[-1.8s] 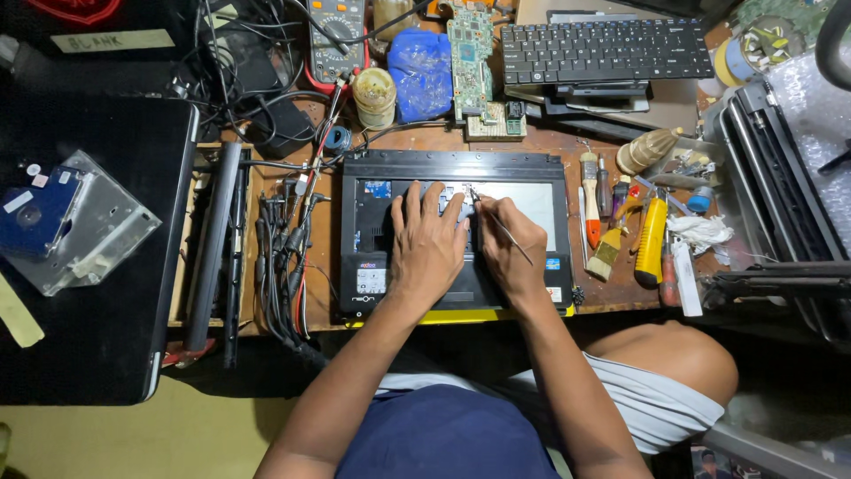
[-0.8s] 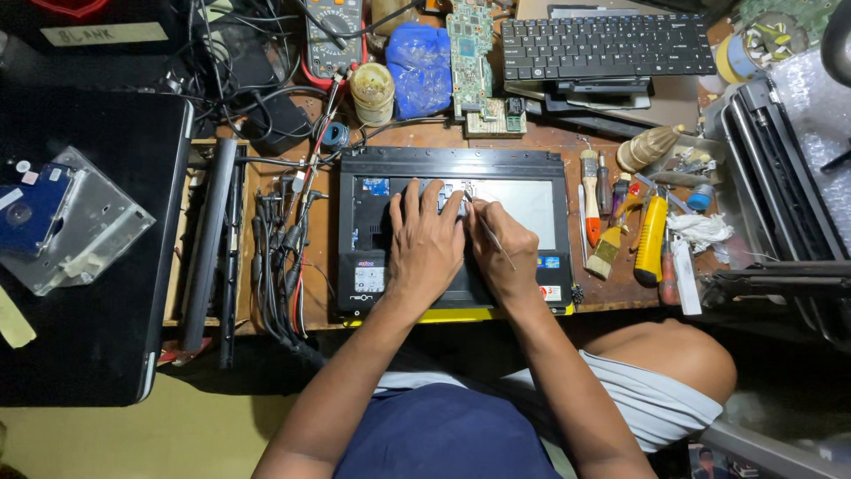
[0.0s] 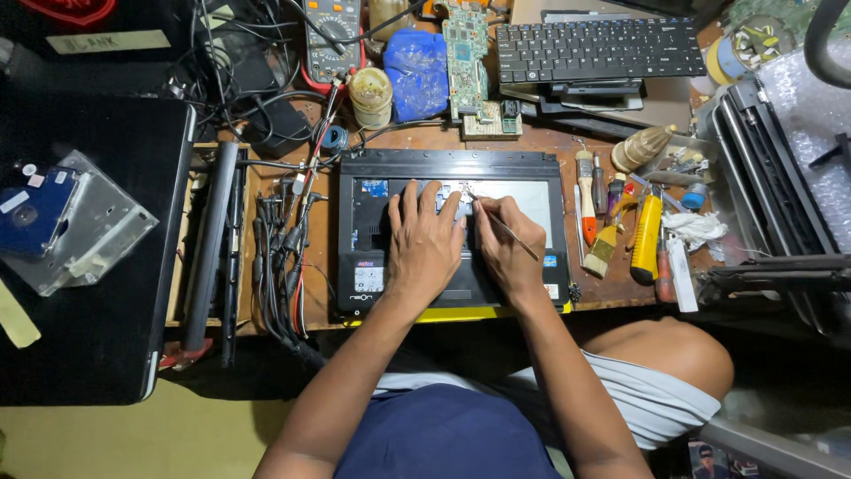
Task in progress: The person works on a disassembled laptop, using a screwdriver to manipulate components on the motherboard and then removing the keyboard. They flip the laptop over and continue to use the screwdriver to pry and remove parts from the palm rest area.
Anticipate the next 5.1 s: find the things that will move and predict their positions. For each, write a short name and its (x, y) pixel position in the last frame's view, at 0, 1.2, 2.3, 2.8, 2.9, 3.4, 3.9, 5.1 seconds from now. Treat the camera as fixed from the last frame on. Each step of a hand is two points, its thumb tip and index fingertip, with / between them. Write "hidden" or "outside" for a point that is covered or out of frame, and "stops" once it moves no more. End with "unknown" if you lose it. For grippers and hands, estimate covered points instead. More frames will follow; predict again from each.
flat metal pry tool: (507, 229) (571, 250) (545, 263) stops
metal tweezers: (578, 221) (578, 221) (578, 212) (556, 187) (524, 186) (510, 179) (503, 179) (503, 185)
left hand: (459, 220)/(456, 196) (431, 219)/(451, 200) (411, 209)/(430, 203) (445, 193)/(455, 186) (443, 187)/(455, 181) (441, 192)/(454, 187) (440, 191)/(454, 187) (448, 198)/(456, 192)
right hand: (475, 204)/(478, 208) (538, 233)/(545, 234) (578, 233)/(585, 237) (526, 186)/(526, 183) (507, 181)/(507, 180) (494, 177)/(500, 175) (493, 173)/(498, 172) (483, 181)/(486, 182)

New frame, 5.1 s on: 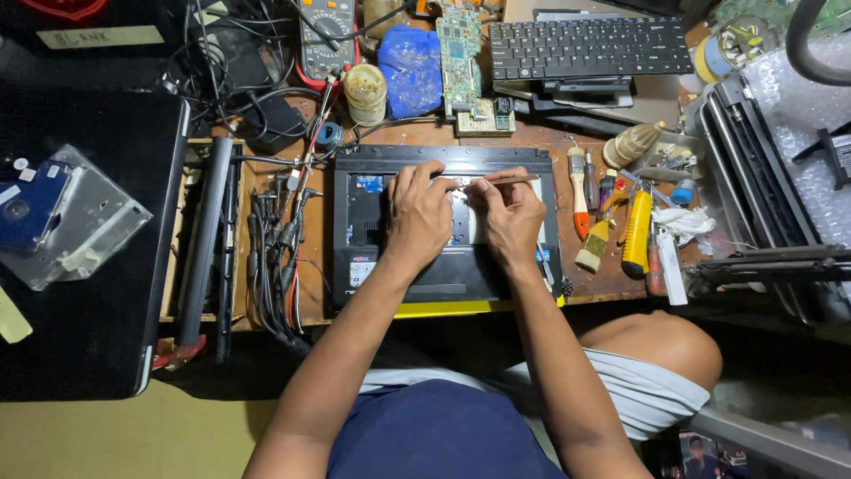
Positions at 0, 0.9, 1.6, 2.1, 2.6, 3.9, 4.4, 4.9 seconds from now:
metal tweezers: (500, 181) (504, 182) (501, 178) (498, 178) (498, 175) (505, 235) stops
left hand: (445, 195)/(453, 189) (442, 194)/(453, 192) (441, 196)/(453, 190) (441, 193)/(453, 189) (441, 192)/(453, 188) (441, 241)/(443, 236) stops
right hand: (480, 178)/(483, 179) (490, 178)/(491, 181) (493, 176)/(495, 176) (490, 174)/(493, 173) (493, 170)/(498, 170) (479, 233)/(484, 233) stops

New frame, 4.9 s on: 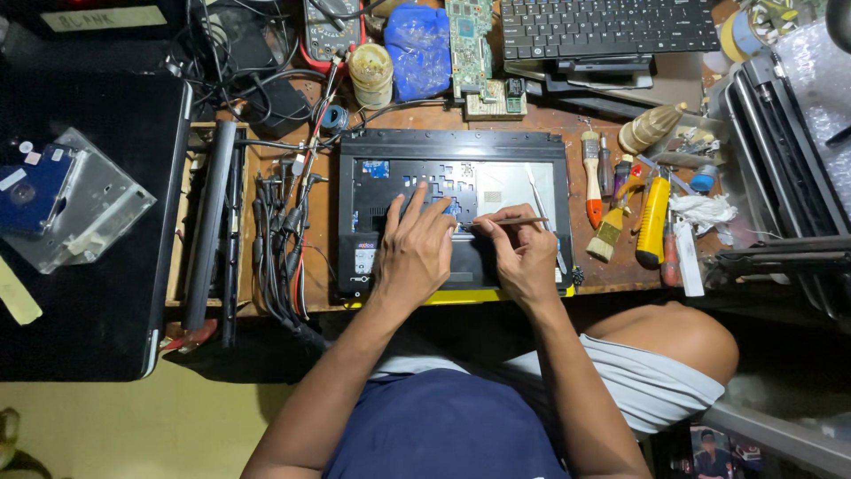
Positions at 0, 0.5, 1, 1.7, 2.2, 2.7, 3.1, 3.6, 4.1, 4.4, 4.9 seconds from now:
flat metal pry tool: (541, 210) (541, 210) (541, 210) (541, 210) (541, 210) (541, 210) (541, 210) (541, 210) (582, 204) (586, 205) (571, 224)
metal tweezers: (508, 222) (512, 220) (509, 221) (513, 219) (508, 222) (513, 211) (530, 217) (568, 221) (589, 214) (599, 218) (509, 201)
left hand: (449, 229)/(453, 228) (448, 228)/(452, 227) (447, 228)/(451, 226) (447, 228)/(451, 226) (443, 228)/(449, 223) (442, 228)/(449, 223) (418, 219)/(434, 208) (380, 217)/(392, 202) (408, 231)/(408, 228) (408, 229)/(408, 225) (397, 228)/(400, 225)
right hand: (485, 219)/(493, 222) (487, 219)/(491, 221) (484, 225)/(489, 220) (490, 220)/(492, 217) (484, 224)/(488, 220) (486, 214)/(488, 213) (503, 215)/(505, 212) (555, 216)/(573, 218) (585, 218)/(594, 219) (591, 216)/(600, 221) (487, 201)/(467, 201)

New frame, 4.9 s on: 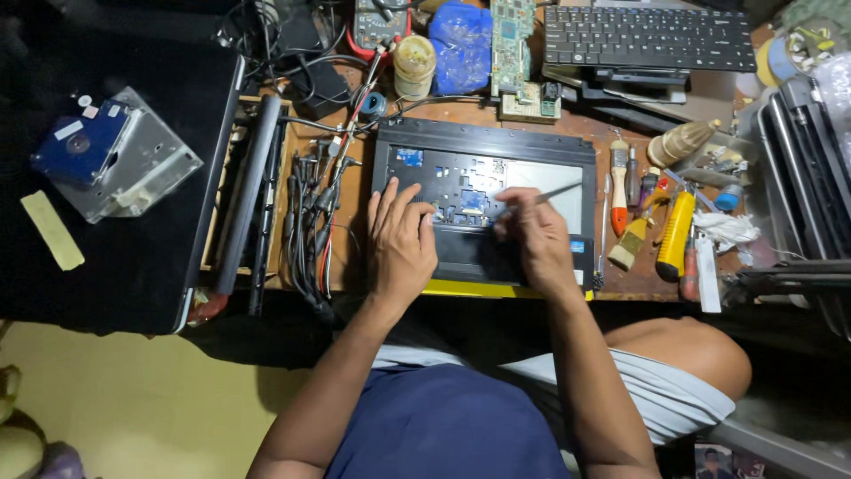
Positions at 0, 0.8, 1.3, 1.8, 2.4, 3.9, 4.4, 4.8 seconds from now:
metal tweezers: (543, 198) (490, 210) (486, 222) (484, 206) (483, 206) (492, 203) (574, 197) (598, 190)
right hand: (522, 197)/(501, 195) (463, 210)/(455, 209) (460, 222)/(449, 223) (468, 214)/(456, 210) (460, 211)/(452, 207) (463, 203)/(457, 211) (552, 189)/(520, 197) (584, 196)/(596, 196)

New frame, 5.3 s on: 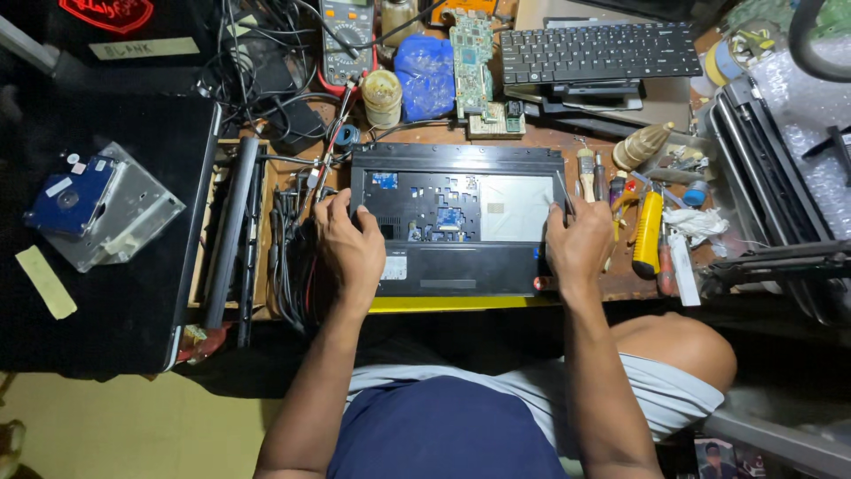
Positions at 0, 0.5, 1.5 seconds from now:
left hand: (359, 211)/(349, 194) (401, 208)/(387, 185) (526, 266)/(525, 247)
right hand: (555, 210)/(564, 202) (595, 221)/(598, 211) (582, 230)/(589, 228)

